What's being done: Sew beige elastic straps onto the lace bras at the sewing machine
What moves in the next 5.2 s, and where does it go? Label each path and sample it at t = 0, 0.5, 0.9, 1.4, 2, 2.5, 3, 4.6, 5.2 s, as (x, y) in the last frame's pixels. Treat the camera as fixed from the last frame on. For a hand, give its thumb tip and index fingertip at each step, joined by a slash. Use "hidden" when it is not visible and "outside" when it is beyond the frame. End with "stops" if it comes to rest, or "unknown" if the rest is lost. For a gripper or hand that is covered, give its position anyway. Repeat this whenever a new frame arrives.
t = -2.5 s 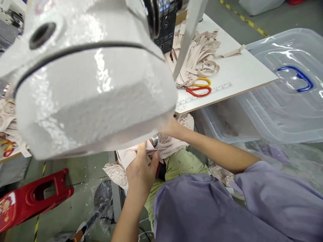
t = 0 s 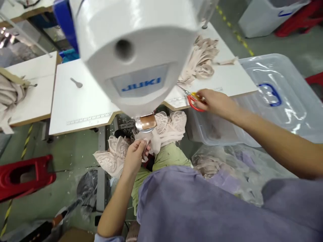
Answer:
red and yellow scissors: (193, 98) (166, 149) (174, 151) (161, 149) (189, 98) (198, 80) stops
beige lace bra: (152, 139) (146, 142) (141, 146) (137, 143) (138, 142) (154, 137) (152, 135) (150, 121) (153, 119)
left hand: (147, 139)/(148, 146) (145, 140)/(149, 147) (141, 142)/(144, 147) (141, 142)/(141, 149) (142, 140)/(144, 148) (153, 152)/(151, 140) (172, 176)/(145, 136) (149, 138)/(143, 119) (146, 138)/(141, 122)
right hand: (193, 104)/(197, 100) (168, 153)/(165, 145) (176, 157)/(171, 147) (162, 155)/(158, 146) (178, 117)/(178, 106) (167, 123)/(171, 128) (155, 126)/(156, 129) (147, 100)/(145, 102) (155, 99)/(155, 98)

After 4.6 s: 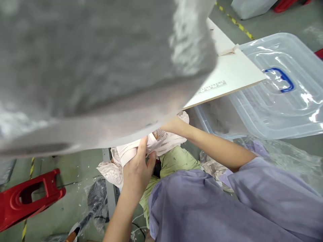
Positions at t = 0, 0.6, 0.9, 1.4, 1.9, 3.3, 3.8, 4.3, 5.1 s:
beige lace bra: (149, 145) (148, 143) (150, 144) (150, 142) (163, 153) hidden (170, 133) (168, 130) (168, 130)
beige lace bra: (111, 171) (111, 171) (111, 171) (111, 171) (111, 171) (111, 171) (111, 171) (112, 182) (216, 179)
left hand: (151, 153)/(142, 134) (148, 155)/(140, 137) (151, 153)/(143, 135) (156, 153)/(137, 132) (190, 179)/(165, 154) unknown
right hand: (143, 114)/(141, 115) (152, 112)/(151, 110) (154, 114)/(154, 114) (157, 120)/(153, 117) (171, 146)/(174, 152) unknown

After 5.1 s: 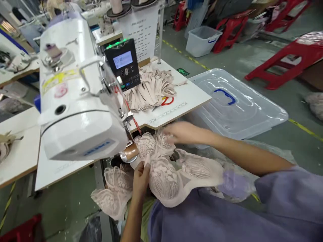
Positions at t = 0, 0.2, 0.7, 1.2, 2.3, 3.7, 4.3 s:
beige lace bra: (174, 176) (173, 172) (166, 171) (154, 184) (123, 162) (124, 158) (128, 156)
beige elastic strap: hidden (154, 93) (160, 100) (156, 169) hidden hidden hidden
left hand: (149, 163)/(151, 167) (154, 166)/(153, 177) (148, 170)/(146, 161) (159, 175)/(163, 187) (130, 164)/(129, 154) (130, 156)/(133, 152) (127, 163)/(131, 157)
right hand: (164, 137)/(166, 135) (152, 93)/(156, 90) (157, 93)/(163, 101) (148, 135)/(151, 143) (128, 138)/(130, 137) (126, 139)/(130, 138) (125, 138)/(126, 137)

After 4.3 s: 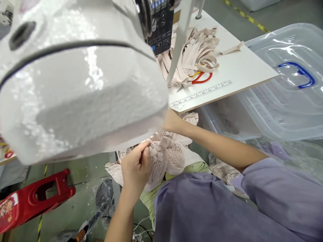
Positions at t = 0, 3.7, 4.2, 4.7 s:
beige lace bra: (164, 156) (161, 155) (229, 191) (166, 164)
beige elastic strap: hidden hidden (215, 107) (219, 130)
left hand: (144, 149)/(149, 143) (135, 145)/(133, 146) (219, 193)/(212, 200) (134, 163)/(133, 160)
right hand: (144, 120)/(145, 119) (144, 116)/(143, 115) (230, 113)/(241, 112) (243, 98)/(250, 100)

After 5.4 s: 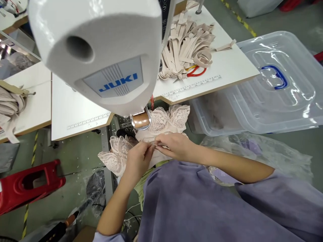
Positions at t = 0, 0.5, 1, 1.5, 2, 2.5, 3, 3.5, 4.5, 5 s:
beige lace bra: (159, 149) (156, 154) (160, 153) (154, 151) (157, 150) (160, 147) (159, 147) (158, 145) (150, 133) (156, 132)
beige elastic strap: (155, 143) (154, 144) (150, 146) (149, 143) (148, 142) (152, 137) (150, 136) (148, 134) (141, 120) (145, 118)
left hand: (154, 147)/(154, 148) (147, 148)/(149, 147) (147, 151)/(151, 151) (147, 141)/(149, 141) (145, 142)/(148, 141) (148, 143)/(150, 142) (149, 141)/(151, 137) (146, 137)/(146, 140) (129, 130)/(142, 123) (136, 132)/(141, 120)
right hand: (157, 146)/(157, 146) (158, 147)/(157, 148) (155, 155)/(154, 159) (153, 147)/(150, 152) (152, 143)/(147, 145) (156, 135)/(153, 139) (156, 139)/(152, 144) (151, 134)/(149, 137) (148, 119)/(143, 120) (152, 119)/(143, 111)

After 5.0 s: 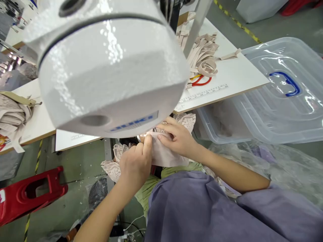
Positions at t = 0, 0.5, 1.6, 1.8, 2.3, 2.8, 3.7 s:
beige lace bra: (164, 149) (164, 143) (163, 143) (163, 142) (149, 177) (151, 164) (163, 163)
left hand: (143, 148)/(148, 136) (142, 143)/(145, 133) (141, 145)/(143, 136) (139, 144)/(138, 140) (134, 165)/(140, 164) (138, 157)/(139, 160) (147, 153)/(149, 160)
right hand: (159, 135)/(150, 127) (155, 125)/(145, 123) (153, 127)/(145, 123) (156, 129)/(152, 119) (147, 191)/(144, 173) (142, 159)/(144, 157) (151, 158)/(148, 159)

